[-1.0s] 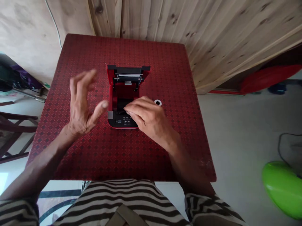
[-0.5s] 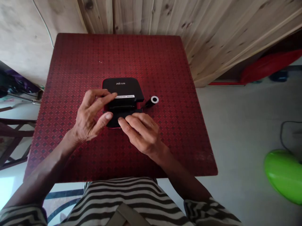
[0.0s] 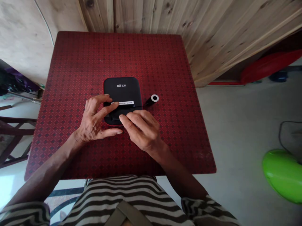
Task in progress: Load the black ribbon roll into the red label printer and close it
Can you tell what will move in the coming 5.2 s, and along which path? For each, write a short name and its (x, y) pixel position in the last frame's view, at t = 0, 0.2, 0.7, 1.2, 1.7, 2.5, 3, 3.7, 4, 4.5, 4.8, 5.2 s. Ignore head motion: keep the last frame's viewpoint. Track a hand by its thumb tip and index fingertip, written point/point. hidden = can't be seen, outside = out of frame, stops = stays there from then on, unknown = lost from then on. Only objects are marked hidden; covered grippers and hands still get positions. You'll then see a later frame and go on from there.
red and black label printer: (123, 101) (123, 101) (124, 101) (123, 101) (123, 102) (121, 95) stops
black ribbon roll with white core: hidden hidden hidden hidden hidden (119, 102) (117, 102) (149, 134) (143, 136) stops
black ribbon roll with white core: (152, 100) (152, 100) (152, 100) (152, 100) (152, 100) (152, 100) (152, 100) (152, 100) (152, 100) (153, 99) (191, 120) (120, 98)
left hand: (121, 133)/(120, 104) (122, 132)/(120, 105) (114, 128)/(109, 111) (114, 127)/(108, 111) (113, 127)/(108, 111) (114, 126)/(107, 109) stops
right hand: (125, 121)/(119, 119) (125, 121)/(117, 119) (148, 116)/(143, 114) (144, 115)/(139, 117) (144, 115)/(138, 117) (125, 97)/(122, 96) (122, 96)/(119, 97) (149, 137)/(146, 129) (143, 141)/(140, 131) (149, 104)/(151, 95) (173, 115)/(165, 96) (126, 97)/(117, 96)

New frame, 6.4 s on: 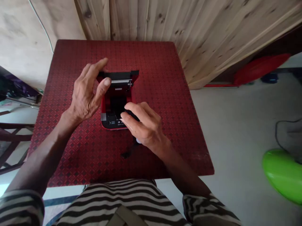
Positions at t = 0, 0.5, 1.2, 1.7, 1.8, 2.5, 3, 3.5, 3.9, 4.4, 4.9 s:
black ribbon roll with white core: (118, 105) hidden hidden hidden hidden (119, 104) (115, 103) (121, 100) (160, 107) (154, 111) (154, 111)
left hand: (108, 80)/(108, 59) (110, 121)/(117, 105) (114, 131)/(113, 107) (110, 130)/(106, 115) (110, 130)/(105, 115) (111, 130)/(106, 116) (114, 131)/(107, 114) stops
right hand: (125, 115)/(122, 119) (119, 122)/(118, 121) (141, 118)/(138, 112) (138, 112)/(133, 112) (138, 113)/(133, 113) (142, 109)/(137, 107) (117, 100)/(113, 103) (122, 103)/(117, 99) (158, 112)/(161, 103) (158, 120)/(164, 107) (140, 142)/(137, 134)

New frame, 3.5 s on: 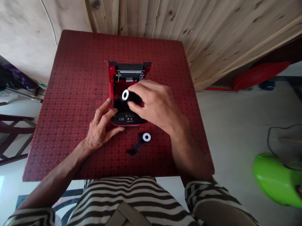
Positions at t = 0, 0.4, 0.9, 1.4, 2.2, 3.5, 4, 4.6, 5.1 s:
red and black label printer: (128, 94) (129, 95) (129, 94) (129, 94) (129, 94) (130, 99) stops
black ribbon roll with white core: (145, 137) (145, 137) (145, 137) (151, 139) (124, 101) hidden hidden hidden hidden
black ribbon roll with white core: (132, 97) (169, 106) (162, 110) stops
left hand: (123, 129)/(117, 109) (122, 128)/(118, 109) (121, 126)/(119, 109) (121, 128)/(118, 109) (121, 128)/(117, 109) (117, 100)/(125, 90) (126, 133)/(127, 103) (118, 127)/(116, 114) (117, 125)/(115, 112)
right hand: (131, 100)/(127, 95) (166, 111)/(170, 102) (165, 119)/(172, 106) (147, 140)/(145, 132) (123, 98)/(123, 102) (135, 119)/(127, 118) (134, 119)/(126, 118) (152, 119)/(150, 109) (149, 121)/(147, 108)

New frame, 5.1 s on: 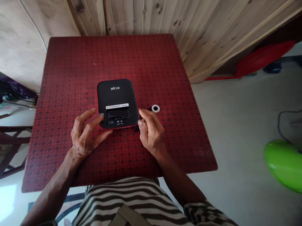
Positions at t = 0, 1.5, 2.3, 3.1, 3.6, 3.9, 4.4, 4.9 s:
red and black label printer: (118, 104) (117, 97) (118, 98) (117, 98) (118, 97) (120, 97) (120, 97) (116, 98)
black ribbon roll with white core: hidden (114, 102) (142, 145) (136, 146) stops
black ribbon roll with white core: (154, 109) (154, 109) (154, 109) (153, 112) (116, 102) (115, 103) stops
left hand: (109, 129)/(103, 117) (112, 130)/(103, 117) (112, 130)/(104, 116) (112, 130)/(103, 116) (111, 131)/(103, 116) (112, 131)/(103, 116) (112, 131)/(103, 116) (92, 88)/(82, 61)
right hand: (140, 122)/(136, 110) (118, 102)/(115, 102) (147, 147)/(141, 139) (149, 116)/(151, 108) (126, 106)/(115, 102) (125, 100)/(115, 101) (124, 99)/(114, 103) (116, 112)/(113, 115)

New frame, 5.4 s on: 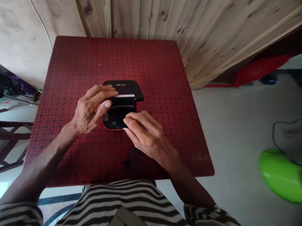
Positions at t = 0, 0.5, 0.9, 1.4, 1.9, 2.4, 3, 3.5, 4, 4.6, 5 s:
red and black label printer: (122, 104) (122, 104) (122, 105) (121, 105) (122, 106) (122, 99) (124, 98) (121, 98) stops
black ribbon roll with white core: (134, 154) (134, 154) (134, 154) (134, 154) (134, 154) (134, 154) (134, 154) (134, 154) (134, 154) (141, 145) (146, 128)
black ribbon roll with white core: hidden hidden hidden hidden hidden (121, 105) (119, 102) (145, 100) (156, 106) stops
left hand: (110, 104)/(119, 95) (116, 131)/(120, 107) (118, 134)/(120, 107) (113, 131)/(108, 117) (112, 130)/(108, 116) stops
right hand: (127, 126)/(121, 126) (128, 127)/(123, 124) (132, 128)/(132, 115) (142, 111)/(135, 113) (141, 112)/(134, 112) (145, 106)/(139, 104) (120, 104)/(118, 103) (147, 103)/(143, 98) (152, 111)/(154, 103) (142, 147)/(137, 137) (149, 131)/(145, 120)

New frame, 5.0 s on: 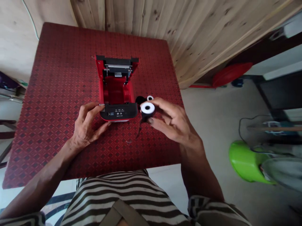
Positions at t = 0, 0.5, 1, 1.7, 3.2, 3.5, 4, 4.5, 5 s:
red and black label printer: (117, 90) (117, 90) (118, 90) (118, 92) (119, 98) (119, 98) (119, 96) (117, 89) (118, 90)
black ribbon roll with white core: (147, 110) (114, 94) (115, 98) (117, 99) hidden hidden hidden (118, 93) (114, 95)
left hand: (110, 122)/(105, 105) (109, 123)/(105, 106) (109, 123)/(105, 106) (108, 72)/(105, 49) (108, 122)/(106, 107) (109, 122)/(106, 107) (109, 121)/(106, 107) (109, 121)/(104, 106) (110, 121)/(103, 103)
right hand: (146, 120)/(142, 109) (120, 96)/(116, 96) (117, 96)/(115, 97) (122, 106)/(119, 108) (140, 113)/(136, 109) (141, 113)/(136, 109) (140, 112)/(135, 108) (132, 95)/(127, 95) (117, 92)/(113, 94)

